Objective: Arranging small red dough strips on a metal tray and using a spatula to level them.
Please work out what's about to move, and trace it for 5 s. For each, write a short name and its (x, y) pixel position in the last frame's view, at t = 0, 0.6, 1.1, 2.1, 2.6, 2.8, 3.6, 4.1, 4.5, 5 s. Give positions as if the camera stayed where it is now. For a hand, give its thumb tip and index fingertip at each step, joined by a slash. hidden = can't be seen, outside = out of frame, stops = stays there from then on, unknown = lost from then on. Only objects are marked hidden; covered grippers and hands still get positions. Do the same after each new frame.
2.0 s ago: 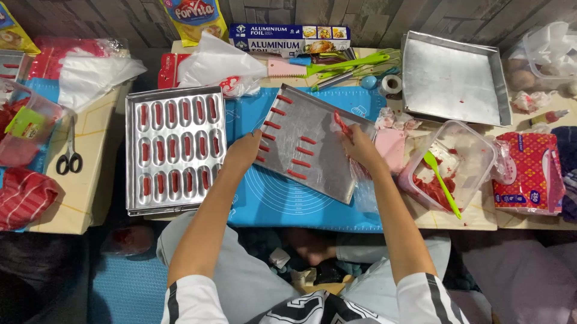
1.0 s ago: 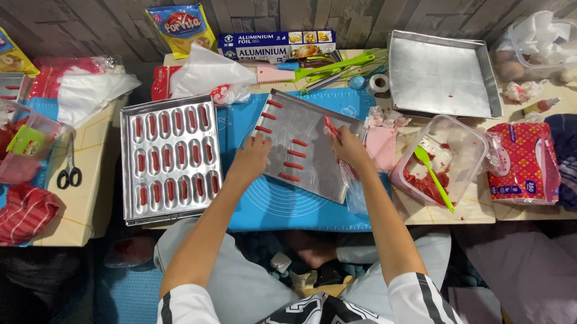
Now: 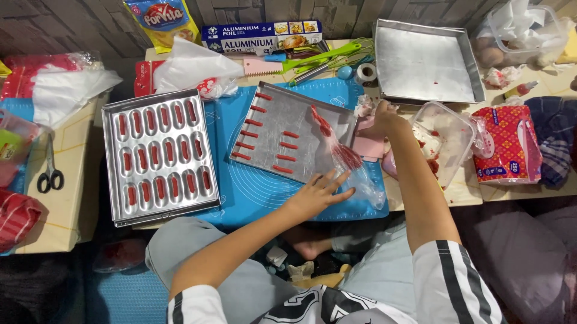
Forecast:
piping bag of red dough: (340, 149) (341, 152) (336, 156) (337, 158) (336, 162) (334, 165) (334, 172) (336, 174) (336, 169) (327, 156)
pink rectangular dough scraper: (370, 140) (375, 124) (361, 104) (323, 153) (323, 151) (322, 152) (318, 150) (319, 145) (319, 140) (374, 115)
pink rounded dough scraper: hidden (384, 140) (377, 123) stops
left hand: (326, 194)/(354, 189) (338, 187)/(352, 178) (330, 196)/(334, 185) (338, 176)/(325, 189) (339, 190)/(339, 189) (341, 194)/(331, 191) (342, 207)/(338, 204) (343, 212)/(338, 211) (342, 202)/(347, 196) (336, 194)/(331, 199)
right hand: (355, 134)/(383, 109) (372, 118)/(374, 105) (364, 101)/(368, 89) (344, 151)/(331, 151) (338, 151)/(325, 148) (337, 153)/(322, 150) (335, 154)/(318, 147) (334, 154)/(318, 142) (343, 146)/(331, 134) (383, 120)/(382, 107)

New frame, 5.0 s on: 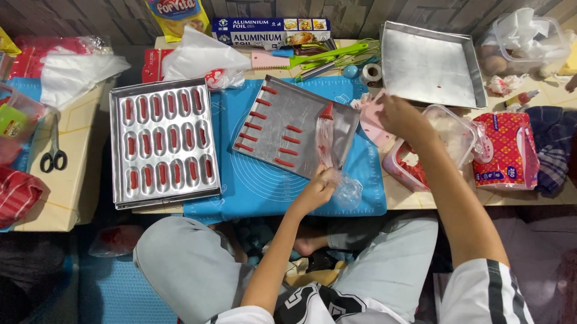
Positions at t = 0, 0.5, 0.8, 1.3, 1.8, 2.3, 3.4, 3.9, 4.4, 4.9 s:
piping bag of red dough: (325, 144) (336, 139) (339, 137) (335, 141) (334, 142) (333, 141) (335, 141) (337, 144) (337, 144) (341, 139)
pink rectangular dough scraper: (375, 112) (388, 126) stops
left hand: (332, 183)/(327, 187) (356, 181)/(362, 173) (352, 180)/(357, 166) (241, 132)/(241, 125) (234, 131)/(237, 121) (234, 129)/(239, 119) (235, 131)/(237, 122) (234, 131)/(238, 122) (235, 133)/(238, 123) (234, 136)/(240, 127)
right hand: (383, 116)/(382, 103) (320, 119)/(329, 109) (326, 109)/(327, 107) (307, 118)/(325, 113) (305, 121)/(322, 118) (303, 120)/(319, 117) (305, 121)/(320, 119) (310, 121)/(324, 122) (315, 123)/(327, 124) (320, 114)/(331, 114)

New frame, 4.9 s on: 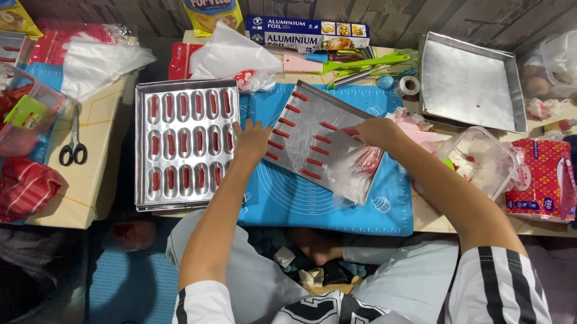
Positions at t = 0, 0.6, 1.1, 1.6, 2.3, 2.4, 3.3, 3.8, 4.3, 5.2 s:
piping bag of red dough: (369, 154) (360, 149) (359, 149) (360, 148) (362, 149) (362, 149) (364, 152) (366, 154) (363, 161) (371, 171)
left hand: (258, 142)/(264, 133) (256, 141)/(266, 135) (252, 141)/(267, 136) (252, 139)/(268, 134) (253, 142)/(268, 135) (253, 142)/(267, 136) (254, 143)/(267, 136) (253, 143)/(266, 137) (267, 151)/(273, 140) (311, 186)/(316, 181)
right hand: (349, 126)/(360, 127) (336, 117)/(350, 117) (327, 117)/(342, 120) (329, 117)/(344, 119) (330, 119)/(344, 121) (329, 118)/(343, 121) (339, 121)/(349, 127) (343, 123)/(357, 132) (368, 152)/(366, 134) (382, 167)/(386, 156)

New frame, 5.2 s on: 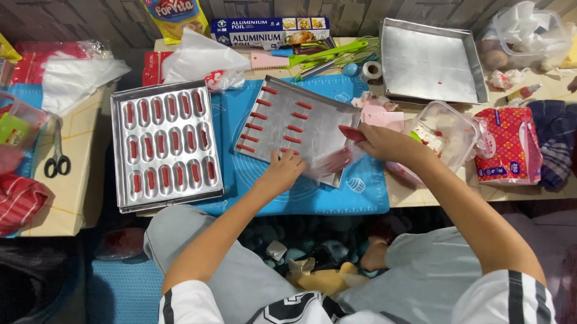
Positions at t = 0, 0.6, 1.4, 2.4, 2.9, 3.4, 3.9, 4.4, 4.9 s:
piping bag of red dough: (349, 150) (333, 159) (336, 162) (367, 151) (349, 158) (345, 159) (349, 157) (345, 158) (342, 171)
left hand: (295, 172)/(299, 166) (297, 182)/(302, 178) (314, 190)/(317, 186) (365, 210)/(361, 201) (313, 197)/(313, 199) (317, 192)/(319, 194) (283, 172)/(286, 171) (283, 169)/(289, 168) (284, 169)/(292, 168)
right hand: (358, 144)/(361, 134) (349, 162)/(347, 154) (345, 159)/(348, 159) (359, 132)/(365, 139) (326, 146)/(336, 150) (328, 147)/(329, 152) (331, 136)/(338, 142) (328, 138)/(328, 147) (313, 162)/(326, 159)

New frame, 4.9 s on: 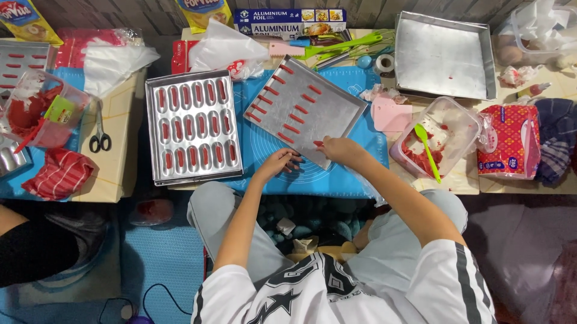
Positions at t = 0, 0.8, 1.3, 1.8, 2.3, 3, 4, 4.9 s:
piping bag of red dough: (343, 157) (336, 159) (335, 160) (335, 160) (336, 161) (338, 162) (354, 167) (352, 169)
right hand: (317, 148)/(329, 146) (310, 155)/(322, 152) (310, 156)/(320, 154) (310, 158)/(321, 154) (313, 157)/(322, 155) (315, 159)/(324, 158) (326, 152)/(331, 150) (325, 156)/(330, 155)

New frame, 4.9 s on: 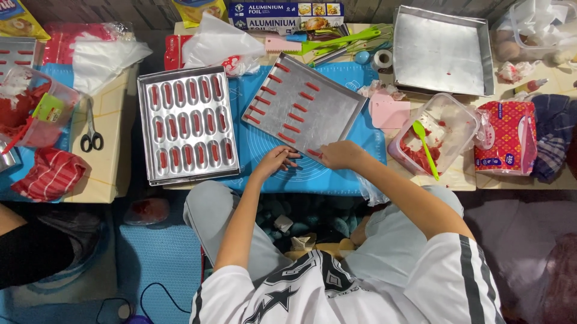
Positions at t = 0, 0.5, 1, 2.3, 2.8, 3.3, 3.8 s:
right hand: (324, 154)/(329, 154) (324, 151)/(332, 146) (326, 141)/(330, 135) (318, 147)/(323, 142) (319, 148)/(326, 145) stops

